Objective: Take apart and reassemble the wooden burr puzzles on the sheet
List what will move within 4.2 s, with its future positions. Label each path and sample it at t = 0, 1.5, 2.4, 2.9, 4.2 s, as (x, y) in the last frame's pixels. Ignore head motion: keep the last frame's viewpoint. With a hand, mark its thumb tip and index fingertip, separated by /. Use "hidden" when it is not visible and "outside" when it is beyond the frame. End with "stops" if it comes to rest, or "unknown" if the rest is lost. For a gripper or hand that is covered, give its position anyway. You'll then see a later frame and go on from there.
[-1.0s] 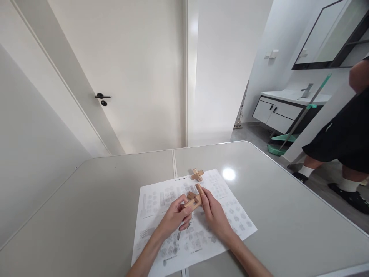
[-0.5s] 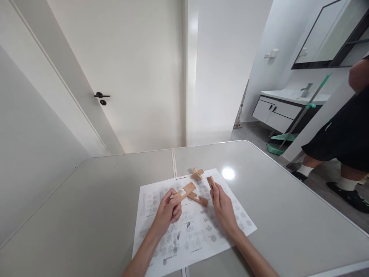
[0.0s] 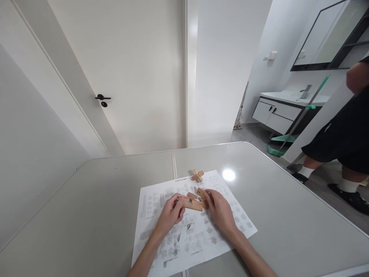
flat brown slotted wooden slat: (193, 205) hidden (146, 201) stops
flat brown slotted wooden slat: (202, 194) (160, 189) (151, 187) stops
pale notched wooden block: (197, 175) (197, 175) (197, 174) (187, 188) (187, 196)
pale notched wooden block: (197, 175) (197, 175) (197, 174) (187, 188) (186, 196)
pale notched wooden block: (197, 175) (197, 175) (197, 174) (187, 188) (188, 195)
left hand: (184, 197)/(187, 203) (161, 193)/(157, 185) (177, 198)/(182, 196) (177, 196)/(177, 191) (191, 203)/(185, 187)
right hand: (207, 194)/(203, 194) (203, 199)/(199, 195) (196, 178)/(199, 169) (188, 189)/(189, 179) (190, 201)/(190, 203)

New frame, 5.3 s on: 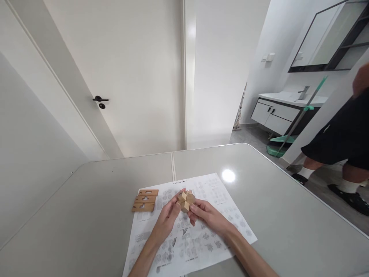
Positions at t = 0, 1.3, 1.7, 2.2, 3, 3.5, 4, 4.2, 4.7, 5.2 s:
pale notched wooden block: (186, 201) (185, 203) (185, 204) (186, 203) (183, 208) (184, 207) (168, 200) (164, 203) (156, 202) (156, 202)
pale notched wooden block: (186, 201) (184, 202) (184, 203) (188, 201) (185, 202) (188, 203) (190, 192) (188, 195) (184, 204) (179, 196)
pale notched wooden block: (187, 201) (186, 201) (186, 202) (190, 202) (188, 201) (190, 202) (196, 193) (194, 194) (190, 203) (199, 204)
left hand: (179, 202)/(186, 190) (188, 212)/(186, 192) (190, 213)/(185, 192) (192, 218)/(186, 189) (191, 214)/(185, 194) (192, 217)/(188, 199) (172, 203)/(169, 196) (165, 206)/(165, 194) (184, 205)/(182, 214) (176, 199)/(175, 206)
right hand: (191, 206)/(189, 217) (190, 208)/(188, 217) (191, 206)/(185, 214) (188, 209)/(189, 219) (188, 211)/(188, 209) (191, 205)/(183, 200) (197, 193)/(193, 196) (195, 195)/(191, 197) (188, 211)/(186, 203) (202, 206)/(190, 189)

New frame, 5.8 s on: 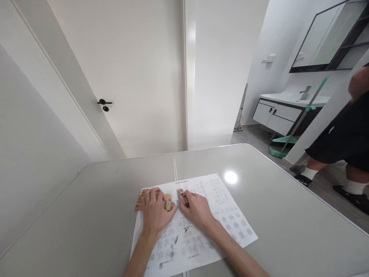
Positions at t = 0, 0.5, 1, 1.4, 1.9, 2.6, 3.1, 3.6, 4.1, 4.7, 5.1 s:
flat brown slotted wooden slat: (139, 207) (139, 207) (139, 207) (140, 237) (131, 269) hidden hidden hidden hidden hidden hidden
flat brown slotted wooden slat: (145, 192) (145, 192) (145, 192) (149, 201) (136, 218) (179, 248) (177, 244) (174, 265) (184, 275) outside outside
flat brown notched wooden slat: (141, 199) (141, 199) (141, 199) (147, 203) (138, 223) outside outside stops
pale notched wooden block: (168, 202) (165, 204) (161, 207) stops
pale notched wooden block: (183, 197) (167, 204) stops
left hand: (170, 203)/(166, 204) (163, 199)/(160, 194) (171, 208)/(173, 195) (151, 214)/(149, 189) (142, 224)/(139, 208) (182, 247)/(175, 226) (177, 229)/(171, 237) (172, 239)/(174, 241) (178, 249)/(179, 230) (181, 263)/(183, 236) (182, 274)/(191, 254)
right hand: (182, 202)/(183, 201) (198, 215)/(194, 216) (228, 238)/(223, 239) (230, 242)/(224, 243) (230, 244)/(225, 242) (229, 243)/(226, 244) (193, 270)/(181, 262) (193, 272)/(193, 267) (197, 260)/(196, 261) (195, 265)/(191, 270) (198, 276)/outside

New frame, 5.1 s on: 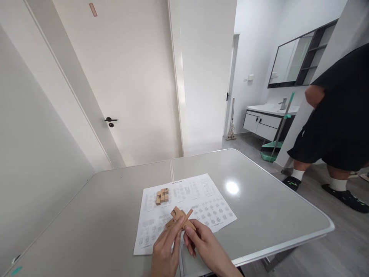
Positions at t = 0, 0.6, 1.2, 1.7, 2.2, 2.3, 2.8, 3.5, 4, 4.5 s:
flat brown slotted wooden slat: (182, 219) (182, 218) (181, 219) (183, 219) (171, 221) (164, 219) (162, 225) (164, 226) (170, 227) (170, 231)
flat brown slotted wooden slat: (185, 219) (187, 220) (185, 222) (187, 223) (175, 223) (168, 221) (167, 229) (171, 229) (177, 230) (179, 232)
flat brown notched wooden slat: (179, 217) (179, 217) (179, 217) (179, 217) (179, 217) (179, 217) (177, 220) (190, 216) (183, 225) (181, 228)
left hand: (177, 234)/(183, 219) (180, 234)/(186, 221) (179, 235)/(183, 222) (177, 226)/(180, 221) (167, 217)/(171, 218) (162, 217)/(164, 217) (160, 223)/(162, 223) (163, 224)/(164, 221) (170, 228)/(171, 224) (174, 232)/(178, 224)
right hand: (186, 225)/(186, 239) (185, 227)/(184, 237) (183, 231)/(183, 239) (187, 228)/(183, 233) (181, 236)/(180, 238) (182, 235)/(181, 238) (183, 224)/(177, 219) (192, 217)/(194, 221) (187, 222)/(180, 221) (189, 226)/(182, 215)

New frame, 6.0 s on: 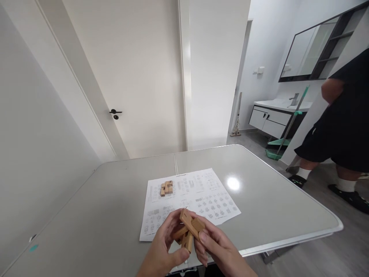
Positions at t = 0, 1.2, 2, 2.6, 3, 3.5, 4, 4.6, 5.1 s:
flat brown slotted wooden slat: (187, 242) (185, 222) (209, 172) stops
flat brown slotted wooden slat: (180, 233) (187, 216) (209, 171) stops
flat brown notched wooden slat: (191, 226) (180, 214) (208, 171) stops
pale notched wooden block: (163, 190) (163, 190) (164, 187) (178, 192) (172, 188) (175, 185) (171, 186) (171, 184) (172, 181)
pale notched wooden block: (167, 188) (167, 188) (166, 186) (180, 191) (179, 191) (179, 191) (179, 191) (175, 185) (183, 190)
pale notched wooden block: (171, 187) (171, 187) (169, 186) (183, 190) (186, 185) (188, 178) (185, 181) (187, 178) (184, 185)
left hand: (186, 250)/(186, 211) (187, 236)/(184, 207) (173, 192)/(168, 178) (188, 200)/(183, 183) (176, 195)/(174, 184) (179, 189)/(176, 180) (175, 190)/(171, 183) (179, 189)/(175, 179) (187, 197)/(184, 184)
right hand: (200, 232)/(186, 214) (194, 226)/(196, 233) (211, 176)/(212, 183) (189, 194)/(185, 184) (186, 191)/(185, 180) (192, 177)/(189, 181) (191, 177)/(185, 181) (193, 175)/(188, 182) (186, 184)/(188, 189)

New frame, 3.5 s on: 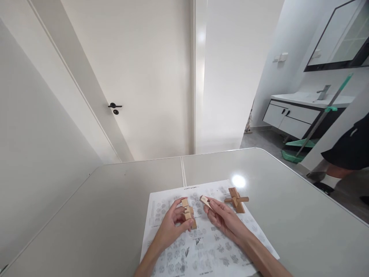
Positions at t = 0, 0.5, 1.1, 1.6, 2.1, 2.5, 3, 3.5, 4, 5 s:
pale notched wooden block: (193, 221) (193, 221) (187, 210) (198, 218) (200, 226) (201, 231) (188, 209) (173, 199) (184, 208) (189, 216)
pale notched wooden block: (206, 202) (201, 204) (204, 202) (201, 214) (197, 218) (202, 219) (185, 206) (172, 198) (182, 204) (189, 213)
left hand: (192, 219)/(188, 199) (185, 213)/(180, 202) (193, 219)/(187, 199) (204, 230)/(198, 206) (206, 238)/(202, 213) (196, 217)/(200, 221) (194, 216)/(186, 203) (182, 204)/(173, 194) (190, 215)/(183, 196) (193, 228)/(192, 204)
right hand: (211, 201)/(206, 204) (210, 201)/(200, 202) (213, 199)/(205, 205) (204, 214)/(206, 218) (203, 213)/(208, 219) (201, 215)/(205, 222) (204, 207)/(202, 207) (187, 216)/(183, 209) (196, 210)/(190, 206) (194, 209)/(198, 224)

